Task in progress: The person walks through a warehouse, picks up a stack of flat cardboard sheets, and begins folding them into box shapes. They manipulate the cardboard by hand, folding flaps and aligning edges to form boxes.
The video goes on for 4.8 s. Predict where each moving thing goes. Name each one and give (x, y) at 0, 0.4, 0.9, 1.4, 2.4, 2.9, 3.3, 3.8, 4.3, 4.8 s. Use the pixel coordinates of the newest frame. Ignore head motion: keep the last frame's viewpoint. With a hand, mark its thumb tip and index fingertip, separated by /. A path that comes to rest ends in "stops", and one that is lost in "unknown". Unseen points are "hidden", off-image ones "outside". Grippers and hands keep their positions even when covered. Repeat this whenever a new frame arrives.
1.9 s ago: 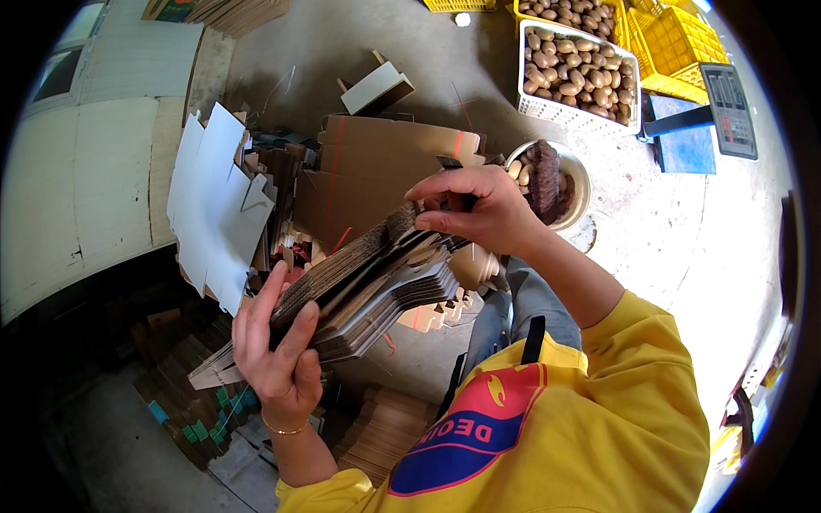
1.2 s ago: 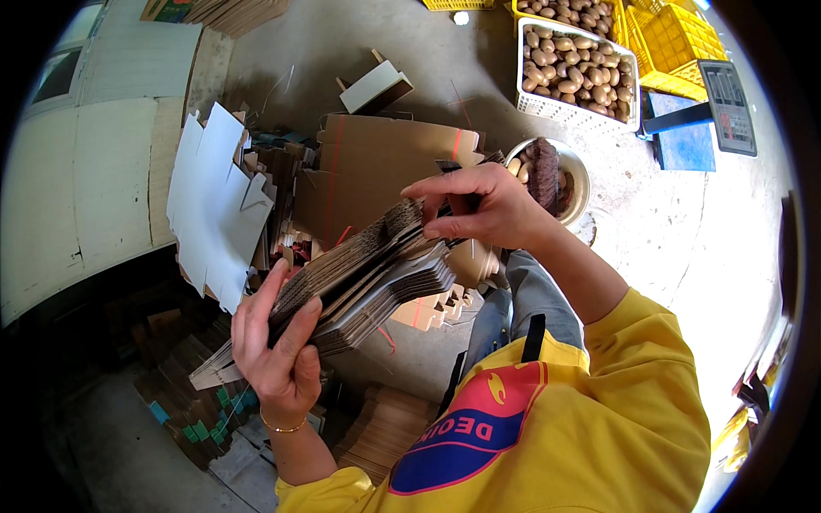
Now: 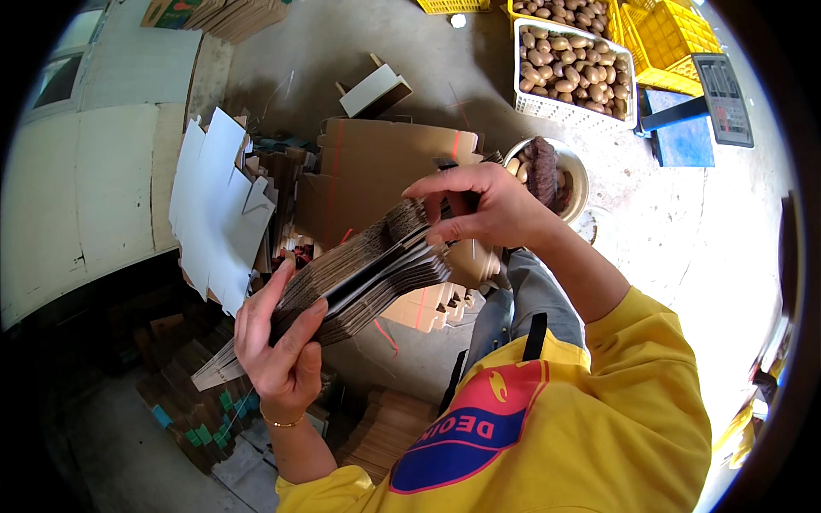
stack of flat brown cardboard sheets: (359, 269) (360, 266) (358, 270) (356, 265) (353, 260) (348, 263) (351, 260) (347, 257) (349, 260) (355, 263)
left hand: (320, 342)/(319, 299) (316, 338)/(313, 301) (321, 340)/(317, 302) (324, 334)/(317, 306) (334, 338)/(306, 289) (342, 327)/(313, 285) (342, 329)/(320, 293) (340, 325)/(318, 285) (332, 330)/(321, 295) (336, 334)/(323, 299)
right hand: (429, 241)/(411, 201) (425, 235)/(403, 193) (424, 235)/(406, 195) (414, 219)/(403, 185) (421, 231)/(404, 207) (407, 230)/(400, 189) (407, 229)/(399, 182) (424, 242)/(397, 182) (414, 228)/(402, 189) (435, 251)/(403, 200)

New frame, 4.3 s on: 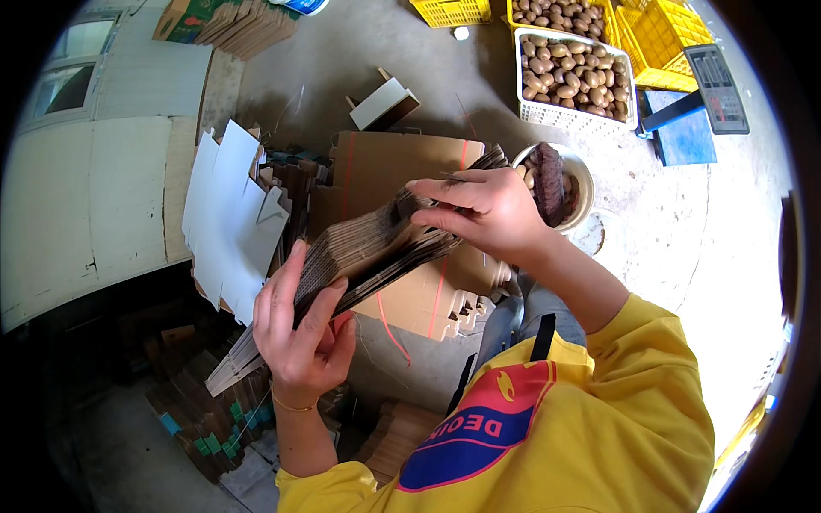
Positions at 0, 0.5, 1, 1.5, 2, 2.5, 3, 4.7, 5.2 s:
stack of flat brown cardboard sheets: (367, 249) (373, 252) (373, 257) (376, 256) (373, 251) (373, 250) (373, 253) (417, 282) (484, 379)
left hand: (350, 318)/(340, 281) (353, 321)/(342, 285) (351, 322)/(345, 290) (354, 324)/(346, 290) (345, 316)/(342, 274) (344, 316)/(341, 274) (347, 313)/(349, 285) (330, 350)/(295, 311) (323, 414)/(295, 385)
right hand: (427, 220)/(416, 183) (448, 241)/(417, 194) (444, 239)/(417, 200) (442, 242)/(418, 202) (433, 234)/(414, 190) (442, 229)/(419, 195) (436, 222)/(420, 188) (424, 258)/(447, 196) (487, 368)/(526, 309)

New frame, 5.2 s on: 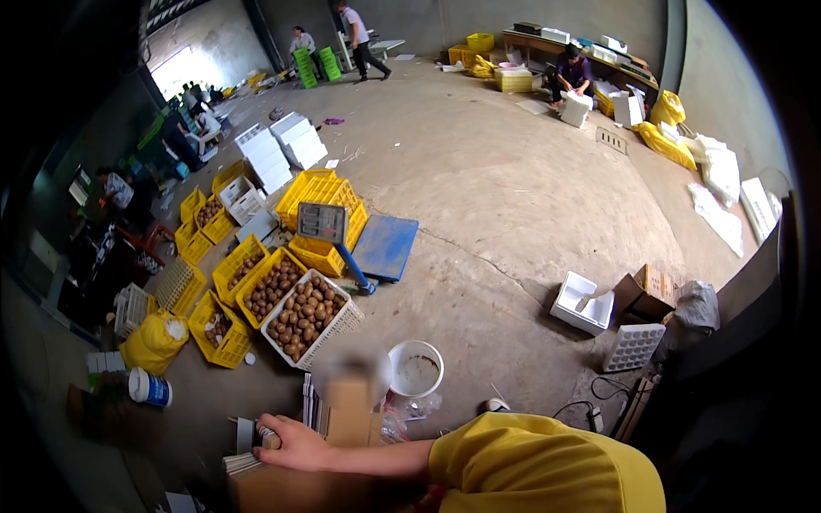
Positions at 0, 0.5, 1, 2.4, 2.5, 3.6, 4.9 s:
stack of flat brown cardboard sheets: (314, 477) (469, 298) (523, 150) (472, 61) (472, 59) (475, 38) (489, 33)
left hand: outside (380, 434)/(317, 363) (472, 182)/(450, 157) (462, 64)/(459, 58) (462, 62)/(459, 56) (457, 38)/(458, 36) (483, 30)/(487, 30)
right hand: (259, 451)/(259, 424) (438, 173)/(428, 159) (520, 97)/(522, 93) (500, 48)/(501, 46) (499, 46)/(500, 45) (484, 33)/(489, 33) (500, 39)/(503, 39)

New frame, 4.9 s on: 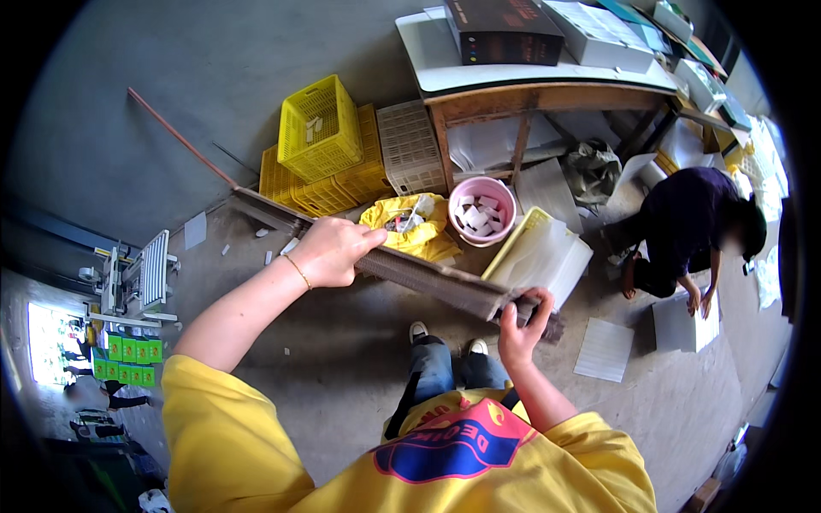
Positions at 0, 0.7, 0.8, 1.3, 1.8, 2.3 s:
stack of flat brown cardboard sheets: (404, 269) (275, 194) (263, 182) (306, 200) (340, 174) (368, 187)
left hand: (353, 257)/(377, 240) (247, 206)/(252, 180) (232, 197)/(241, 169) (288, 193)/(303, 181) (359, 160)/(364, 130) (299, 405)/(295, 401)
right hand: (508, 305)/(528, 294) (332, 185)/(361, 170) (321, 167)/(352, 155) (393, 209)/(401, 204) (445, 159)/(449, 162) (470, 141)/(474, 147)

